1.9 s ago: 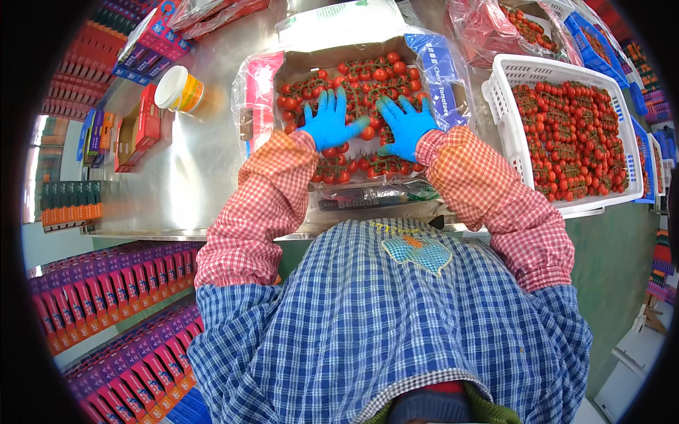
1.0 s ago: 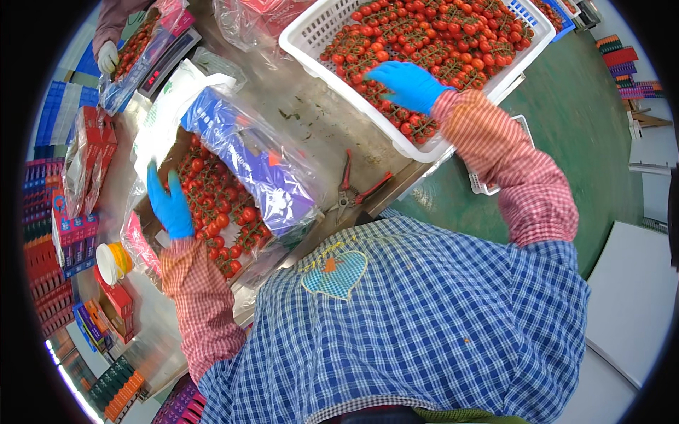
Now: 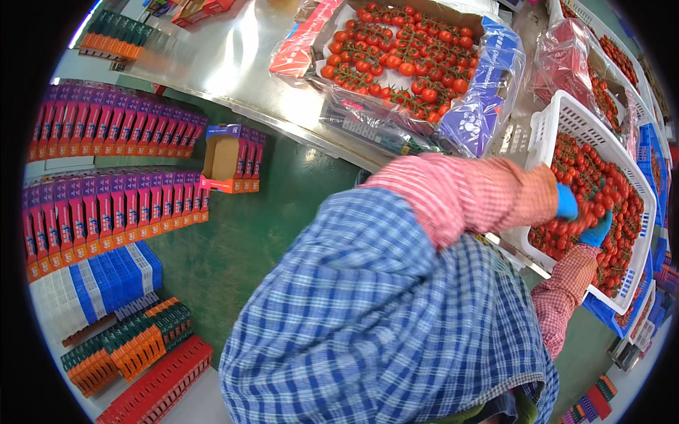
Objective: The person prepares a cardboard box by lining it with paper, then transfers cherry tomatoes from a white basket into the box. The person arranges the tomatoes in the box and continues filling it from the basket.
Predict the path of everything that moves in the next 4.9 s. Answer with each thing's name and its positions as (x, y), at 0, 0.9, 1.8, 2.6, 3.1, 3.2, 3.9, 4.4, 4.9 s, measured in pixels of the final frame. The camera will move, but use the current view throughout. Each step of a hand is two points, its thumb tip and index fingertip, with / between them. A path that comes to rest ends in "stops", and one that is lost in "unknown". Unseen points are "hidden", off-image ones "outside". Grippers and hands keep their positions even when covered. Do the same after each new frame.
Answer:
cherry tomato bunch: (596, 207) (458, 69) (429, 96) hidden hidden hidden hidden hidden hidden
cherry tomato bunch: hidden hidden (568, 176) (599, 230) (607, 180) (579, 113) (357, 60) hidden hidden
cherry tomato bunch: hidden hidden (542, 219) (529, 219) (580, 142) (533, 60) (313, 59) hidden hidden
cherry tomato bunch: hidden hidden hidden hidden hidden hidden hidden (605, 250) (615, 238)
left hand: (565, 215)/(563, 213) (364, 81)/(402, 53) (430, 73)/(464, 57) (518, 209)/(516, 214) (574, 112)/(581, 129) (525, 36)/(545, 58) (312, 46)/(333, 30) (510, 112)/(541, 124) (587, 218)/(590, 218)
right hand: (606, 201)/(603, 188) (463, 79)/(458, 45) (564, 195)/(565, 176) (604, 236)/(604, 223) (612, 186)/(608, 161) (590, 123)/(577, 96) (379, 66)/(372, 40) (604, 272)/(614, 251) (617, 248)/(622, 244)

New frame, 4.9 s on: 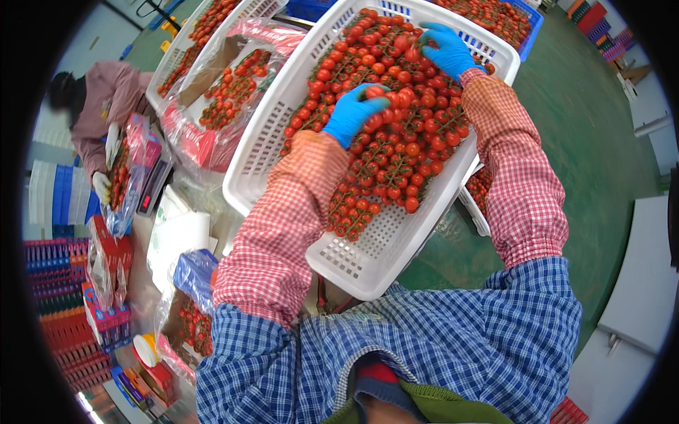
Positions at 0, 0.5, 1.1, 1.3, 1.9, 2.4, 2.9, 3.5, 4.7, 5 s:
cherry tomato bunch: (412, 48) (262, 182) (203, 308) (199, 309) hidden hidden hidden hidden hidden hidden
cherry tomato bunch: (386, 106) (227, 189) (192, 323) (196, 318) hidden hidden hidden hidden hidden hidden
cherry tomato bunch: hidden hidden hidden hidden (438, 93) (424, 102) (452, 87) (164, 314) hidden hidden
small cherry tomato bunch: hidden hidden hidden hidden hidden (389, 103) (360, 105) (160, 350) (191, 62) hidden
left hand: (380, 101)/(383, 91) (194, 186)/(200, 185) (193, 325)/(174, 308) (195, 315)/(178, 301) (216, 210)/(209, 189) (383, 104)/(396, 101) (348, 100)/(358, 100) (146, 354)/(145, 344) (200, 64)/(188, 59) (190, 93)/(183, 88)
right hand: (424, 43)/(419, 35) (269, 158)/(252, 169) (193, 307)/(191, 299) (202, 304)/(201, 301) (450, 88)/(437, 83) (440, 91)/(438, 85) (469, 80)/(439, 69) (153, 303)/(157, 300) (357, 142)/(336, 130) (351, 175)/(333, 160)

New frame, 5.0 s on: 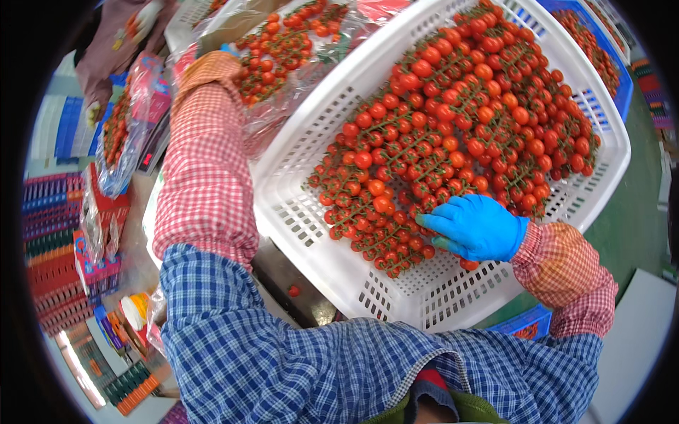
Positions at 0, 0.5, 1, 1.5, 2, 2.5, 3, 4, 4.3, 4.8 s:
cherry tomato bunch: hidden (450, 97) (282, 278) (166, 300) (190, 297) hidden hidden hidden hidden hidden
cherry tomato bunch: hidden hidden hidden hidden hidden (448, 159) (424, 142) (279, 362) (249, 371) (239, 321)
left hand: (228, 51)/(219, 42) (382, 105)/(405, 76) (244, 312)/(257, 241) (171, 308)/(158, 289) (198, 306)/(179, 289) (206, 281)/(187, 266) (408, 223)/(421, 224) (303, 380)/(268, 359) (238, 376)/(233, 359) (225, 325)/(205, 304)
right hand: (438, 246)/(422, 221) (468, 101)/(459, 92) (284, 268)/(264, 249) (198, 307)/(177, 289) (221, 311)/(192, 301) (469, 158)/(454, 150) (447, 139)/(438, 134) (301, 360)/(283, 337) (260, 406)/(239, 385) (275, 394)/(257, 376)

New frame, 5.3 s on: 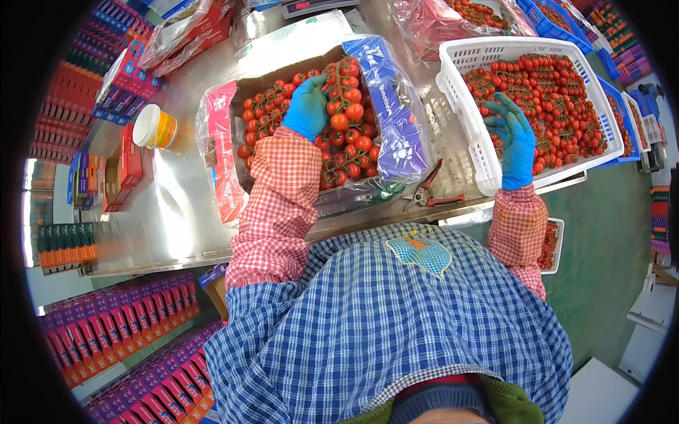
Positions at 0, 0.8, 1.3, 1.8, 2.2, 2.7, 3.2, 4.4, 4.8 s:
cherry tomato bunch: hidden hidden hidden (546, 89) (546, 89) (522, 88) (327, 121) (361, 158) (334, 165)
left hand: (321, 76)/(335, 71) (290, 184)/(298, 149) (284, 180)/(274, 144) (276, 205)/(270, 175) (273, 208)/(274, 180) (284, 203)/(284, 165) (301, 194)/(305, 163) (334, 181)/(357, 162) (336, 189)/(338, 144)
right hand: (510, 110)/(498, 96) (562, 119)/(560, 106) (581, 104)/(583, 97) (551, 88)/(548, 81) (533, 93)/(528, 88) (527, 90)/(526, 88) (365, 123)/(361, 117) (388, 169)/(386, 156) (354, 184)/(329, 134)

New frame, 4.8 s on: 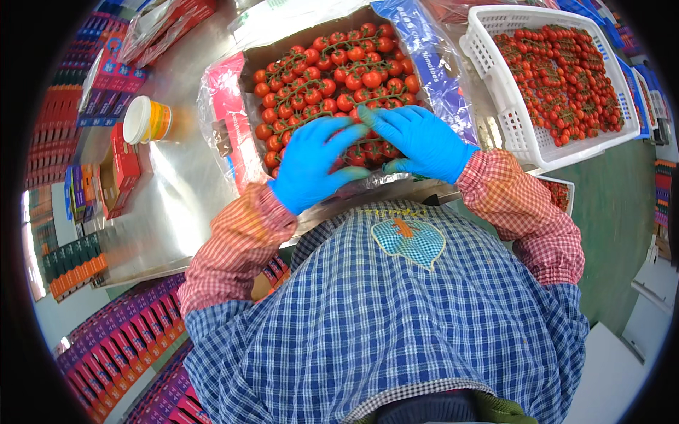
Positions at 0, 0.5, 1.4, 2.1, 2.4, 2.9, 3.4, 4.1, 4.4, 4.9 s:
cardboard box with pink and blue flaps: (337, 98) (337, 98) (337, 98) (326, 126) (345, 127) (352, 119) (357, 118) (354, 99) (341, 95) (340, 122)
cherry tomato bunch: (366, 148) (352, 154) (400, 160) stops
cherry tomato bunch: hidden hidden (511, 75) (515, 62) (353, 72) (281, 131) (284, 111) (283, 84) (283, 84) hidden
left hand: (368, 175)/(368, 123) (318, 178)/(317, 131) (332, 178)/(288, 130) (228, 145)/(212, 136) (261, 128)/(236, 134) (262, 123)/(246, 127) (278, 145)/(228, 121) (267, 121)/(234, 100) (267, 105)/(253, 67) (320, 65)/(319, 38)
right hand: (385, 166)/(358, 113) (399, 153)/(358, 131) (524, 84)/(516, 61) (535, 54)/(507, 53) (361, 63)/(357, 59) (273, 148)/(275, 103) (275, 126)/(276, 85) (275, 126)/(269, 119) (346, 107)/(326, 89) (553, 103)/(549, 88)

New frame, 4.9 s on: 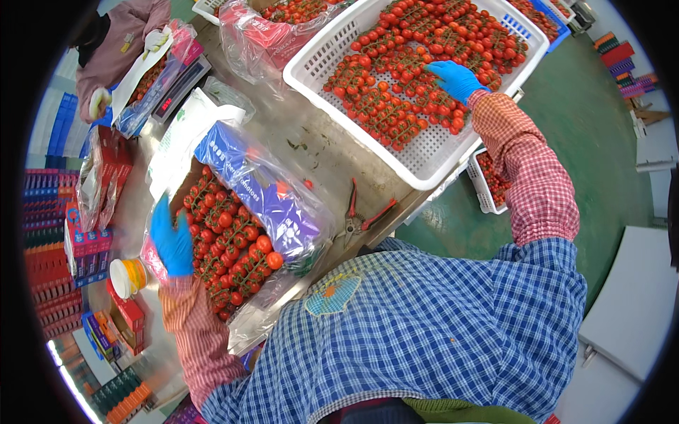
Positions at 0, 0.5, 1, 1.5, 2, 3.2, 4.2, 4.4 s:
cherry tomato bunch: hidden hidden (368, 95) (431, 61) (311, 136) hidden hidden hidden
cherry tomato bunch: hidden hidden (379, 135) (393, 125) (184, 204) hidden hidden hidden
cherry tomato bunch: hidden hidden hidden hidden hidden (351, 101) (360, 142) (361, 138)
left hand: (183, 214)/(169, 195) (342, 89)/(363, 89) (355, 129)/(368, 132) (381, 127)/(385, 129) (168, 188)/(182, 182) (293, 142)/(312, 130) (346, 84)/(354, 75) (364, 71)/(364, 62)
right hand: (434, 82)/(421, 68) (377, 116)/(366, 114) (379, 99)/(372, 93) (447, 65)/(426, 52) (325, 151)/(298, 133) (384, 101)/(370, 98) (344, 114)/(341, 108) (371, 117)/(366, 111)

